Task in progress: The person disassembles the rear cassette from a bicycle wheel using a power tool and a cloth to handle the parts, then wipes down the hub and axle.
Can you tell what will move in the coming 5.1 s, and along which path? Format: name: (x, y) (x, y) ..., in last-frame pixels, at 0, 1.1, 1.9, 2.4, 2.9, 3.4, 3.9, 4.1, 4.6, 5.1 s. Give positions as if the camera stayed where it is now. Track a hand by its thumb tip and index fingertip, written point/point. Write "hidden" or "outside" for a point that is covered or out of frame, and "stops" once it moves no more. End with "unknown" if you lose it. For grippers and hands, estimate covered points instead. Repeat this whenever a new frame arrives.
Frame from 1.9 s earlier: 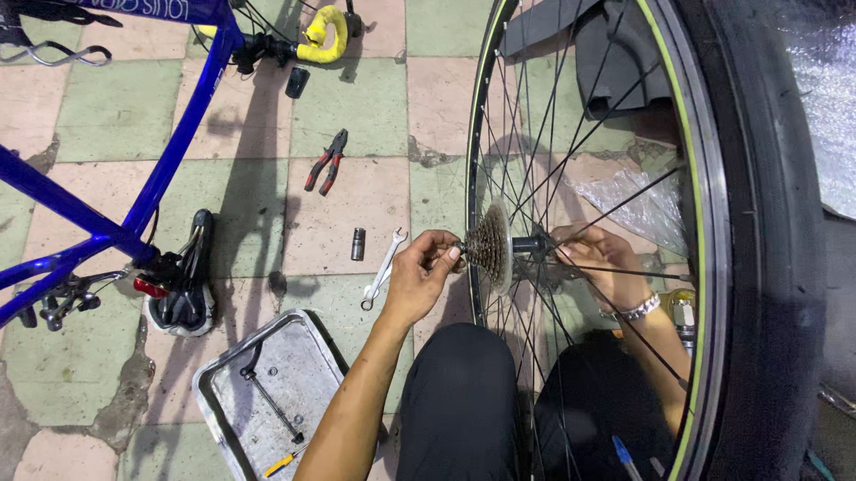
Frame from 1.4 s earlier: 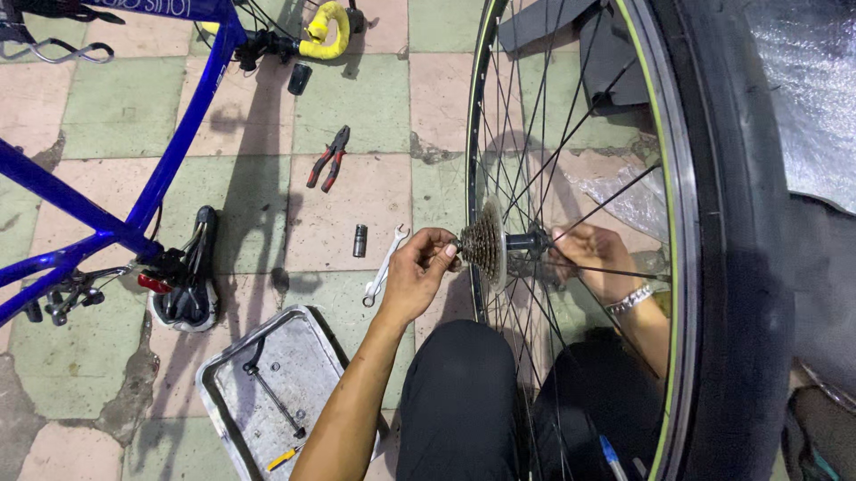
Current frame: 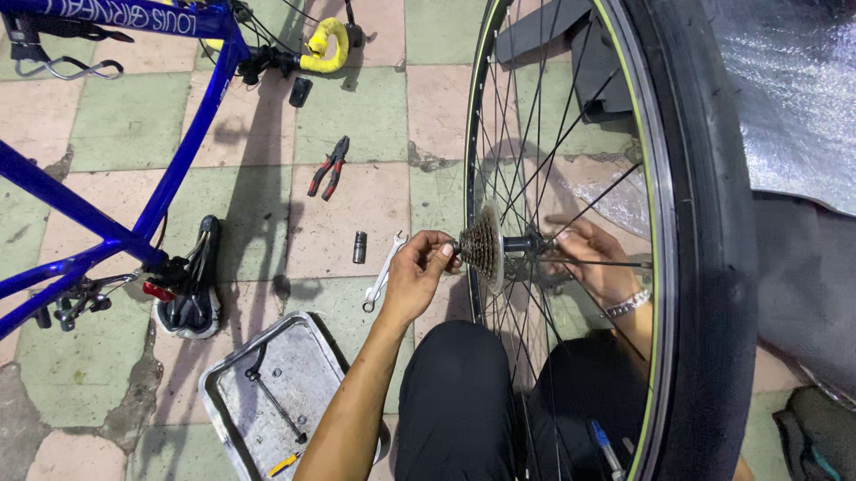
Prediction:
bicycle rear wheel with yellow-striped rim: (595, 243) (547, 257) (531, 365) (531, 365) (606, 262) (652, 200) (465, 224) (468, 254) (463, 262) (456, 251)
cassette sprocket cluster: (480, 247) (480, 256) (481, 335) (481, 335) (517, 228) (535, 171) (436, 194) (454, 229) stops
dark steel hub axle: hidden (602, 233) (413, 354) (308, 420) (300, 406) stops
left hand: (449, 249)/(452, 242) (436, 250)/(440, 245) (280, 400)/(275, 394) (309, 410)/(300, 410) (488, 279)/(462, 246) (526, 169)/(514, 171) (438, 191)/(417, 186) (453, 227)/(432, 215) (408, 245)/(391, 233) (238, 380)/(229, 372)
right hand: (556, 240)/(548, 228) (636, 230)/(622, 239) (273, 441)/(266, 446) (285, 411)/(316, 392) unknown

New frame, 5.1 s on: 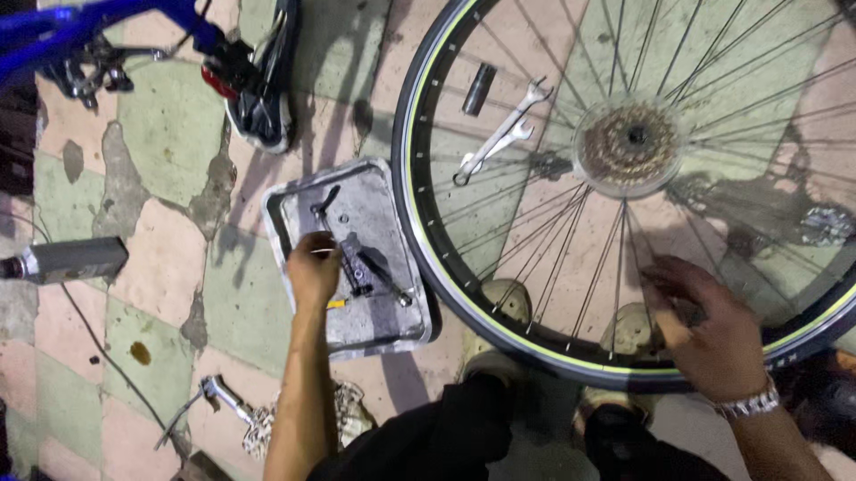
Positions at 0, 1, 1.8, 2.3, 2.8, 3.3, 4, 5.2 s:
black and orange impact wrench: (823, 401) (823, 401) outside outside (848, 149) (772, 133) (748, 134) outside
left hand: (337, 245)/(329, 234) (437, 240)/(424, 219) (629, 179)/(656, 137) (645, 160)/(651, 97) (676, 175)/(661, 102) (669, 190)/(664, 102) (672, 167)/(662, 93) (651, 165)/(666, 110)
right hand: (654, 298)/(660, 270) (691, 382)/(682, 363) outside outside (752, 182)/(760, 146) (751, 181)/(793, 166) (704, 180)/(717, 149) (796, 246)/(830, 187)

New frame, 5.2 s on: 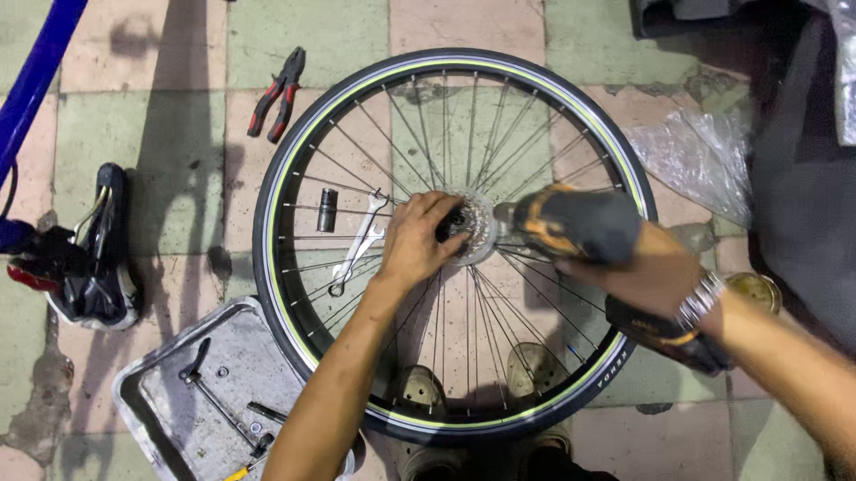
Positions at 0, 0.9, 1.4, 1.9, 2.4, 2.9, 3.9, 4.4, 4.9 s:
black and orange impact wrench: (595, 247) (779, 426) (679, 405) stops
small black lockring: hidden (456, 231) (245, 335) (238, 379) (222, 385) stops
small loose sprocket: hidden hidden hidden hidden hidden (441, 225) (386, 222) (199, 279) (200, 278)
left hand: (466, 240)/(458, 200) (441, 249)/(444, 233) (251, 348)/(249, 335) (241, 373)/(232, 367) (451, 250)/(441, 205) (442, 248)/(445, 208) (384, 246)/(375, 208) (214, 287)/(179, 260) (451, 274)/(432, 215)
right hand: (566, 273)/(566, 229) (704, 418)/(747, 415) (599, 409)/(598, 401) (488, 354)/(484, 333) (485, 325)/(487, 305) (493, 329)/(494, 310) (484, 341)/(485, 320) (470, 346)/(469, 325) (468, 340)/(467, 315)

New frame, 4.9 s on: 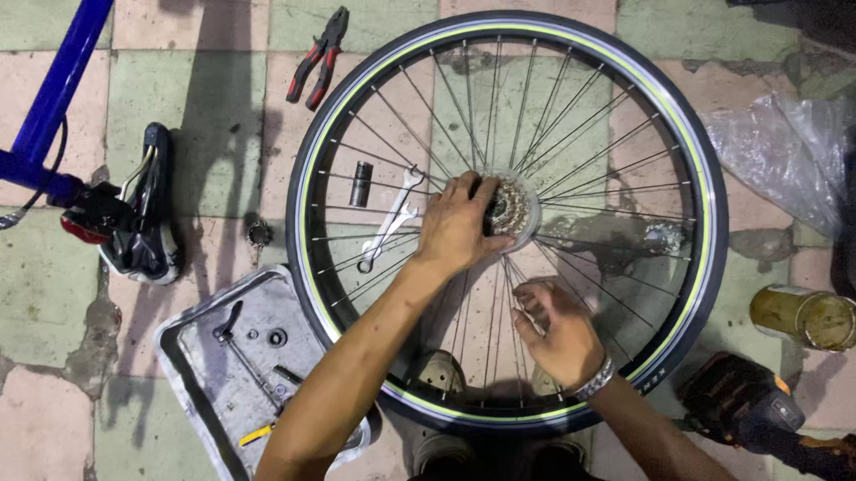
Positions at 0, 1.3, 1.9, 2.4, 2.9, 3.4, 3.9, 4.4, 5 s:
cassette sprocket cluster: (503, 207) (500, 206) (220, 321) (231, 393) (241, 391) (219, 404) stops
thin toothed metal ring: hidden hidden hidden hidden hidden (262, 334) (255, 375) stops
left hand: (502, 245)/(487, 181) (503, 226)/(488, 176) (250, 326)/(207, 315) (253, 390)/(207, 388) (264, 357)/(217, 348) (281, 333)/(270, 316) (283, 393)/(276, 381) (308, 390)/(296, 379) (428, 385)/(423, 360)
right hand: (514, 315)/(516, 290) (511, 325)/(517, 290) (492, 328)/(500, 285) (469, 353)/(464, 310) (469, 356)/(461, 313) (469, 357)/(464, 316) (460, 361)/(452, 328) (451, 369)/(442, 343) (447, 370)/(442, 353)

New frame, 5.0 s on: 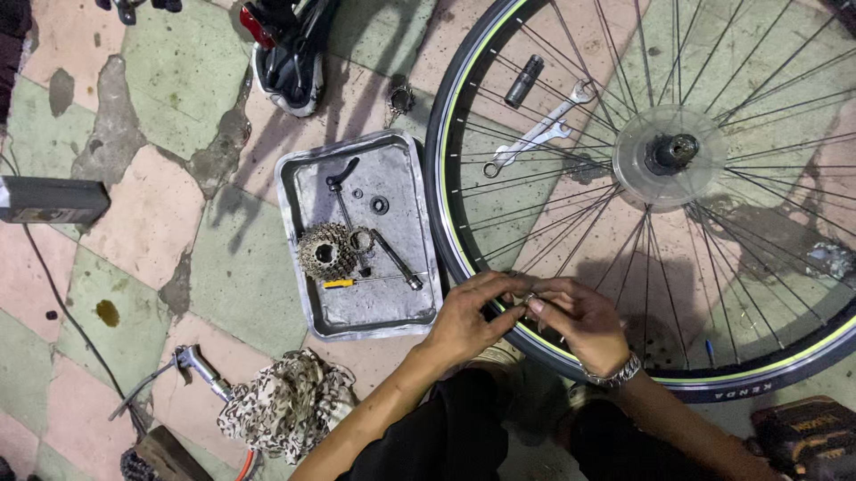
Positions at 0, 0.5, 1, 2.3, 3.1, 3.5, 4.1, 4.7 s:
small black lockring: (380, 204) (380, 204) (380, 204) (380, 204) (386, 222) (379, 234) (571, 289) (615, 297)
small silver axle cone nut: (530, 302) (559, 292) (554, 296) (542, 309) (539, 312) (538, 311) (593, 302) (606, 307)
left hand: (525, 313)/(529, 287) (520, 298)/(523, 278) (517, 304)/(519, 282) (386, 218)/(381, 209) (378, 225)/(380, 222) (389, 235)/(380, 226) (539, 285)/(546, 275) (577, 312)/(581, 286)
right hand: (539, 307)/(536, 290) (571, 296)/(564, 282) (564, 303)/(554, 294) (556, 314)/(546, 304) (555, 313)/(545, 306) (552, 313)/(545, 306) (601, 321)/(601, 293) (611, 331)/(620, 298)

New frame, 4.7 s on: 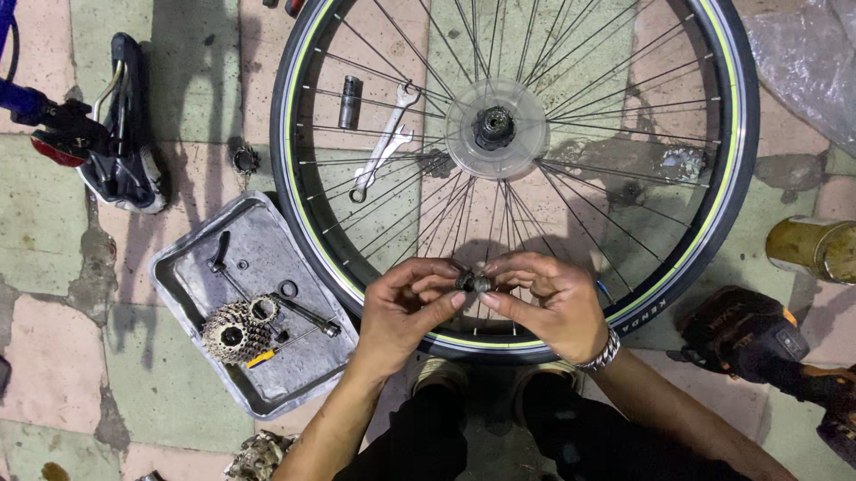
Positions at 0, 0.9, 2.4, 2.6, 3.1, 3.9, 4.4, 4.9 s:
small black lockring: (467, 282) (477, 283) (480, 287) (480, 288) (477, 288) (471, 283) (477, 283) (484, 290)
left hand: (457, 300)/(453, 273) (468, 300)/(467, 277) (471, 306)/(471, 277) (471, 307)/(473, 280) (473, 308)/(469, 292) (475, 304)/(468, 268) (474, 300)/(476, 263) (487, 308)/(488, 279)

